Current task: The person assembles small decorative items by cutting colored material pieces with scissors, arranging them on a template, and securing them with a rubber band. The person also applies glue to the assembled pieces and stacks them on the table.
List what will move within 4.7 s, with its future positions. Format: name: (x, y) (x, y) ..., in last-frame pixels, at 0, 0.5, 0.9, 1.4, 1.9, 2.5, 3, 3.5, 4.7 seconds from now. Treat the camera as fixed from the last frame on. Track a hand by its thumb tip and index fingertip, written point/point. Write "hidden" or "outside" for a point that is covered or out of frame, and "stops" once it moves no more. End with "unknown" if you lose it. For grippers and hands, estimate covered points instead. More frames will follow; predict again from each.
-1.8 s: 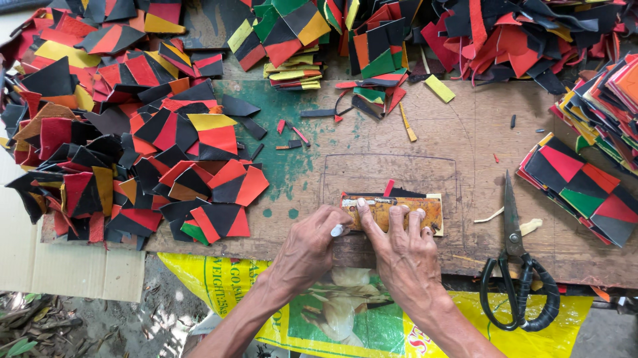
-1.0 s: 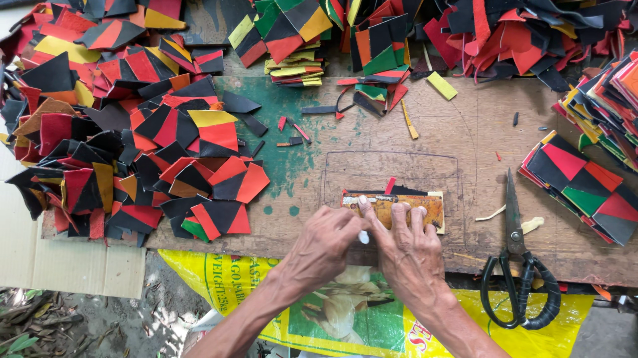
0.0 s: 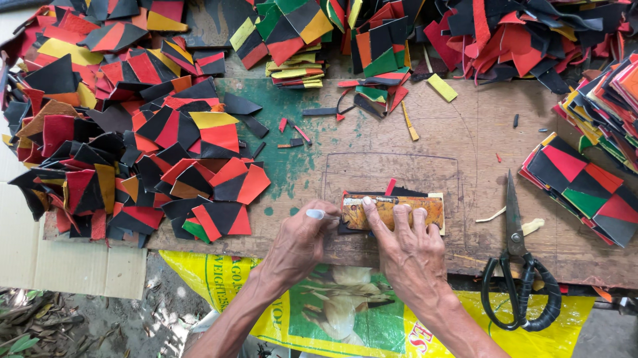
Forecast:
ballpoint pen: (318, 215) (326, 217) (355, 221) (359, 226) (366, 233) (371, 232) (376, 234) (374, 230) (442, 255)
left hand: (326, 225)/(335, 209) (330, 227)/(339, 214) (347, 237)/(367, 223) (346, 242)/(366, 224) (349, 255)/(359, 227) (353, 242)/(378, 225) (365, 246)/(384, 226) (358, 245)/(380, 225) (415, 251)/(440, 239)
right hand: (390, 237)/(368, 199) (389, 237)/(368, 199) (384, 229)/(370, 200) (390, 227)/(372, 198) (390, 226)/(374, 199) (390, 227)/(375, 199) (391, 227)/(375, 200) (389, 226)/(376, 200) (435, 210)/(410, 190)

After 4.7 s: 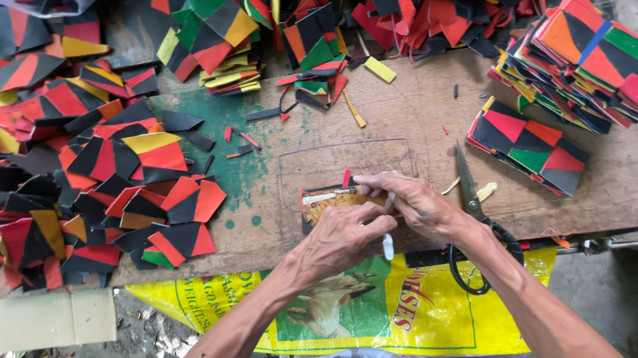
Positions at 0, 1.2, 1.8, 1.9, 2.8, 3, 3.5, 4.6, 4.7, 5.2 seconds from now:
ballpoint pen: (388, 244) (372, 234) (226, 191) (233, 194) stops
worn orange rectangular template: (339, 203) (339, 203) (328, 213) (325, 219) (438, 154) stops
black-handled scissors: (474, 209) (474, 209) (474, 209) (474, 209) (482, 215) (484, 214) (499, 222) (458, 253) (466, 244) (450, 256)
black and orange patchwork piece: hidden hidden (252, 265) (252, 265) (252, 265) (252, 265) (289, 242) (307, 220) (288, 215) (273, 208)
left hand: (371, 241)/(391, 225) (376, 244)/(385, 222) (245, 225)/(236, 226) (248, 227)/(238, 229) (227, 229)/(228, 227) (261, 215)/(261, 208) (310, 206)/(296, 181) (302, 201)/(296, 186) (283, 194)/(279, 180) (347, 194)/(337, 196)
right hand: (388, 196)/(360, 181) (385, 196)/(362, 183) (351, 217)/(341, 190) (350, 221)/(345, 197) (478, 252)/(498, 233) (474, 264)/(500, 232) (507, 273)/(538, 256) (441, 289)/(457, 279) (452, 283)/(470, 272) (434, 287)/(447, 274)

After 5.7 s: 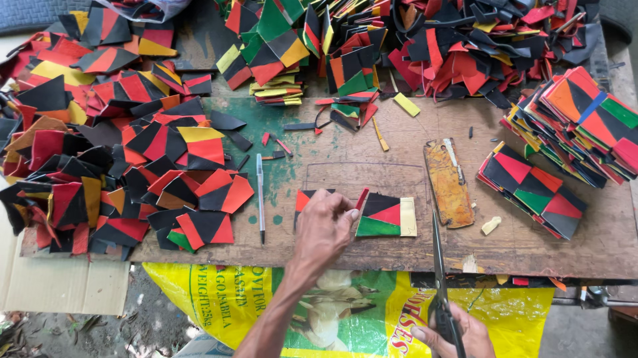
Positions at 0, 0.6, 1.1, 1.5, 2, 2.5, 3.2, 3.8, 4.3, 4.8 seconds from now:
black-handled scissors: (441, 288) (396, 295) (389, 297) (448, 270) (470, 221) (473, 227) stops
black and orange patchwork piece: (305, 202) (305, 202) (305, 202) (305, 202) (305, 202) (307, 203) (308, 199) (329, 211) (359, 208) (347, 242)
thin blue and red strip: (361, 202) (352, 234) (348, 234) (342, 215) (364, 205) (361, 217) (359, 222) (363, 219) (363, 217) (361, 232)
left hand: (354, 215)/(350, 217) (367, 236)/(361, 232) (364, 236)/(357, 233) (339, 214)/(343, 204) (358, 205)/(356, 201) (352, 233)/(367, 195) (346, 232)/(372, 198) (330, 205)/(324, 192) (360, 206)/(351, 197) (361, 205)/(364, 194)
right hand: (418, 330)/(434, 326) (386, 329)/(392, 322) (381, 317)/(381, 313) (433, 290)/(455, 291) (472, 264)/(493, 247) (400, 205)/(387, 193) (377, 241)/(375, 208) (381, 233)/(378, 211) (380, 232)/(380, 212) (378, 238)/(386, 216)

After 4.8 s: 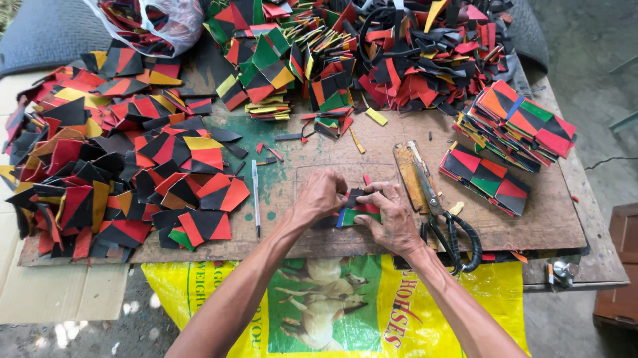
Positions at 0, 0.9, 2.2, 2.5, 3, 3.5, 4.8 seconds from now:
black and orange patchwork piece: (330, 218) (327, 219) (453, 161) (455, 160) (469, 143) (463, 154) (469, 153)
green, red and black patchwork piece: (361, 208) (361, 208) (491, 183) (493, 178) (500, 164) stops
thin blue and red strip: (342, 216) (342, 215) (466, 175) (467, 172) (476, 160) (477, 165) (477, 159)
left hand: (341, 197)/(343, 189) (342, 196)/(341, 175) (471, 154)/(467, 145) (473, 154)/(470, 149) (452, 156)/(462, 130) (432, 174)/(461, 150) (447, 177)/(473, 158)
right hand: (357, 220)/(361, 199) (369, 216)/(368, 183) (506, 181)/(516, 177) (506, 174)/(514, 172) (498, 179)/(514, 169) (466, 185)/(484, 151) (481, 188)/(505, 161)

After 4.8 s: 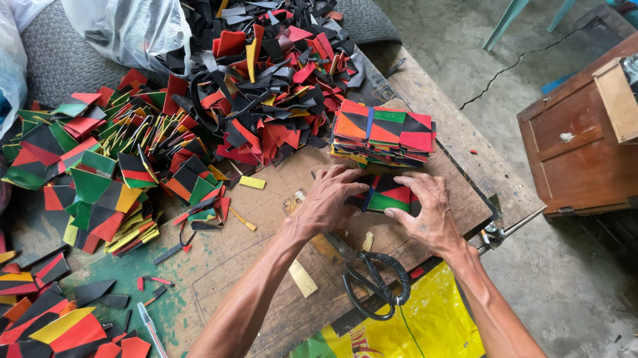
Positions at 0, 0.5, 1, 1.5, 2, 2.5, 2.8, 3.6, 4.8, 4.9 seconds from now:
cream rectangular strip: (303, 278) (303, 278) (303, 278) (350, 242) (413, 202) stops
left hand: (354, 216)/(369, 187) (356, 213)/(369, 185) (274, 217)/(273, 205) (267, 264)/(264, 258) (297, 223)/(292, 199) (321, 197)/(323, 181) (318, 197)/(325, 177) (358, 207)/(359, 176) (325, 175)/(326, 160) (326, 176)/(328, 161)
right hand: (389, 215)/(397, 180) (388, 219)/(395, 183) (369, 260)/(366, 252) (358, 238)/(359, 232) (417, 195)/(416, 189) (415, 195)/(414, 188) (417, 193)/(416, 186) (411, 205)/(421, 176) (387, 216)/(392, 182) (382, 213)/(386, 177)

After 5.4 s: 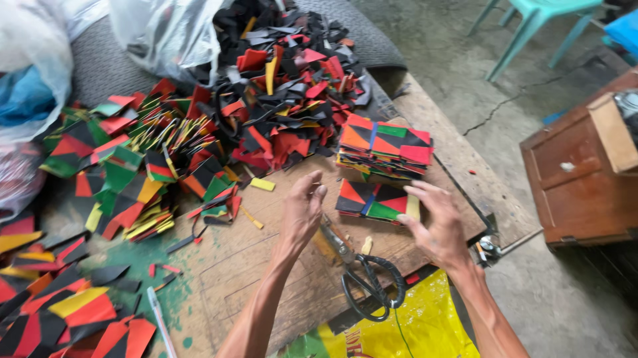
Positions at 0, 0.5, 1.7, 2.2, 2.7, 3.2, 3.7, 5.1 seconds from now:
worn orange rectangular template: (325, 243) (325, 243) hidden (391, 246) (294, 187) (302, 179) stops
black-handled scissors: (348, 256) (356, 260) (435, 252) (454, 250) (371, 285) (364, 254) (344, 262) (344, 262)
left hand: (322, 187)/(319, 172) (292, 264)/(288, 261) (312, 243)/(314, 244) (389, 288)/(384, 278) (267, 184)/(264, 182) outside/(202, 338) outside (195, 354)/(181, 344)
right hand: (402, 218)/(409, 190) (384, 300)/(389, 275) (461, 308)/(479, 284) (476, 305)/(497, 283) (413, 312)/(416, 295) (371, 270)/(371, 263) (272, 302)/(267, 297) (281, 315)/(274, 305)

